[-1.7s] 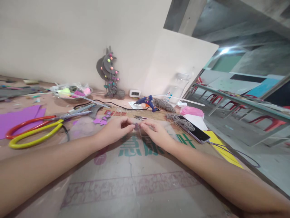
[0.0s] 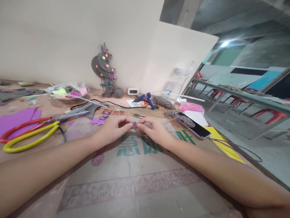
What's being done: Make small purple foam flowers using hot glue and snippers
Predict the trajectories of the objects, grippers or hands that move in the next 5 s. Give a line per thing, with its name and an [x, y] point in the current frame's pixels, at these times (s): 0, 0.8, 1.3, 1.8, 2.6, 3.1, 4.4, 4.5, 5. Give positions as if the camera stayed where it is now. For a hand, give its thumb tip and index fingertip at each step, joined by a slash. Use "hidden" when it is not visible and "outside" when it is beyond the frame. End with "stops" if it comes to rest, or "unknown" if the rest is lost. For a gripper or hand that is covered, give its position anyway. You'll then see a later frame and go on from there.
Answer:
small purple foam flower with twine: [135, 125] [135, 126] [135, 123] [132, 121] [133, 121] [134, 122] [131, 118] [131, 118] [133, 121]
small thread snippers: [140, 116] [140, 116] [140, 116] [140, 116] [140, 116] [148, 110] [142, 118] stops
left hand: [133, 125]/[133, 129] [133, 126]/[131, 130] [132, 123]/[130, 127] [131, 122]/[129, 125] [131, 122]/[131, 124] [131, 123]/[132, 125] [128, 118]/[129, 119] [129, 118]/[129, 120] [130, 120]/[130, 123]
right hand: [138, 124]/[138, 129] [138, 125]/[137, 128] [141, 121]/[139, 124] [140, 126]/[139, 129] [148, 116]/[146, 111] [154, 114]/[148, 112] [144, 122]/[147, 120] [144, 122]/[146, 120] [143, 123]/[143, 119]

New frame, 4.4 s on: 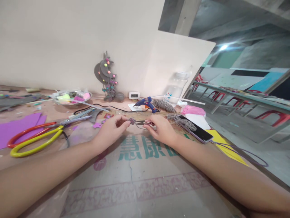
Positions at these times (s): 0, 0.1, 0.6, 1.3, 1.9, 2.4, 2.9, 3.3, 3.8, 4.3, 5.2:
small thread snippers: [143, 122] [143, 122] [142, 124] [140, 122] [143, 114] stops
left hand: [129, 122]/[130, 123] [130, 122]/[130, 124] [131, 125]/[131, 127] [130, 122]/[130, 126] [129, 121]/[129, 124] [132, 123]/[134, 126] [132, 125]/[136, 125] [132, 123]/[137, 123] [133, 126]/[135, 128] [131, 124]/[131, 128] [132, 126]/[132, 130]
right hand: [145, 126]/[148, 124] [145, 126]/[147, 124] [144, 127]/[144, 123] [144, 128]/[144, 123] [151, 117]/[147, 112] [138, 126]/[135, 127] [139, 125]/[140, 130] [138, 126]/[138, 130] [140, 125]/[140, 129] [138, 128]/[138, 132] [140, 123]/[138, 124]

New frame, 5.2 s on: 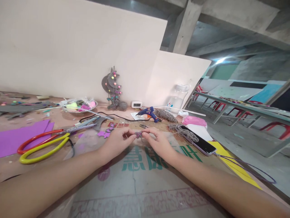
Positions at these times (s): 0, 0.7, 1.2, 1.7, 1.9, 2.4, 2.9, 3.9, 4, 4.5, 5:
small thread snippers: [145, 127] [145, 127] [153, 124] [150, 131] [148, 133] [148, 133] [146, 134] [151, 128] [149, 129] [147, 131] [147, 133]
right hand: [144, 133]/[141, 134] [151, 127]/[150, 122] [153, 124]/[150, 125] [150, 133]/[145, 125] [149, 135]/[144, 129] [150, 135]/[146, 128] [148, 136]/[144, 129] [151, 132]/[146, 125] [150, 133]/[146, 126] [150, 135]/[145, 126] [149, 136]/[144, 127]

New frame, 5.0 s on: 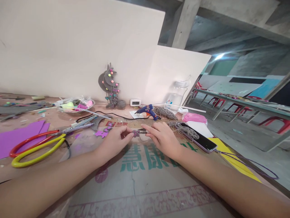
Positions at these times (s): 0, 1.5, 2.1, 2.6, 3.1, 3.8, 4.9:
left hand: [133, 134]/[134, 137] [134, 137]/[134, 141] [132, 133]/[133, 136] [134, 132]/[137, 136] [133, 141]/[135, 145] [136, 135]/[135, 138] [137, 137]/[136, 140]
right hand: [148, 135]/[143, 126] [146, 137]/[140, 131] [149, 129]/[144, 124] [141, 135]/[141, 138] [143, 132]/[142, 136] [141, 135]/[140, 139] [140, 138]/[139, 139]

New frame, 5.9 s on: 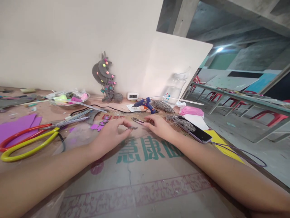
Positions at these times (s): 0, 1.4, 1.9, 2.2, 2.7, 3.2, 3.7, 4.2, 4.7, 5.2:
small thread snippers: [140, 122] [139, 126] [139, 127] [140, 125] [137, 127] [137, 128] [142, 123] [141, 124] [144, 125] [144, 126]
right hand: [145, 123]/[145, 118] [142, 129]/[139, 124] [142, 129]/[140, 125] [142, 128]/[141, 123] [141, 130]/[139, 125] [141, 130]/[138, 127] [144, 126]/[142, 121] [142, 126]/[141, 121] [139, 128]/[139, 127] [139, 128]/[139, 132]

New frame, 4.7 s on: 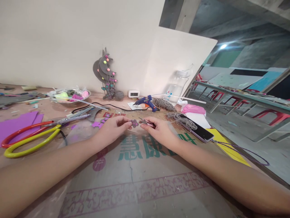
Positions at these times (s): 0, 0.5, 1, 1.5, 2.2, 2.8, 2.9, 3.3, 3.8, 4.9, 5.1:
small purple foam flower with twine: [135, 124] [137, 124] [136, 126] [136, 130] [136, 128] [135, 126] [136, 128] [138, 131] [131, 120] stops
small thread snippers: [146, 122] [146, 123] [146, 126] [142, 143] [145, 128] [146, 118] [146, 118] [146, 118] [141, 120] stops
left hand: [132, 123]/[133, 126] [133, 123]/[135, 128] [134, 127]/[134, 132] [135, 127]/[132, 136] [134, 126]/[130, 135] [133, 124]/[132, 131] [134, 126]/[132, 133] [135, 130]/[137, 133] [129, 118]/[129, 124] stops
right hand: [141, 126]/[141, 125] [140, 125]/[141, 129] [140, 128]/[140, 127] [144, 133]/[140, 134] [147, 130]/[139, 127] [146, 123]/[141, 116] [147, 122]/[142, 114] [146, 121]/[143, 116] [145, 123]/[140, 118] stops

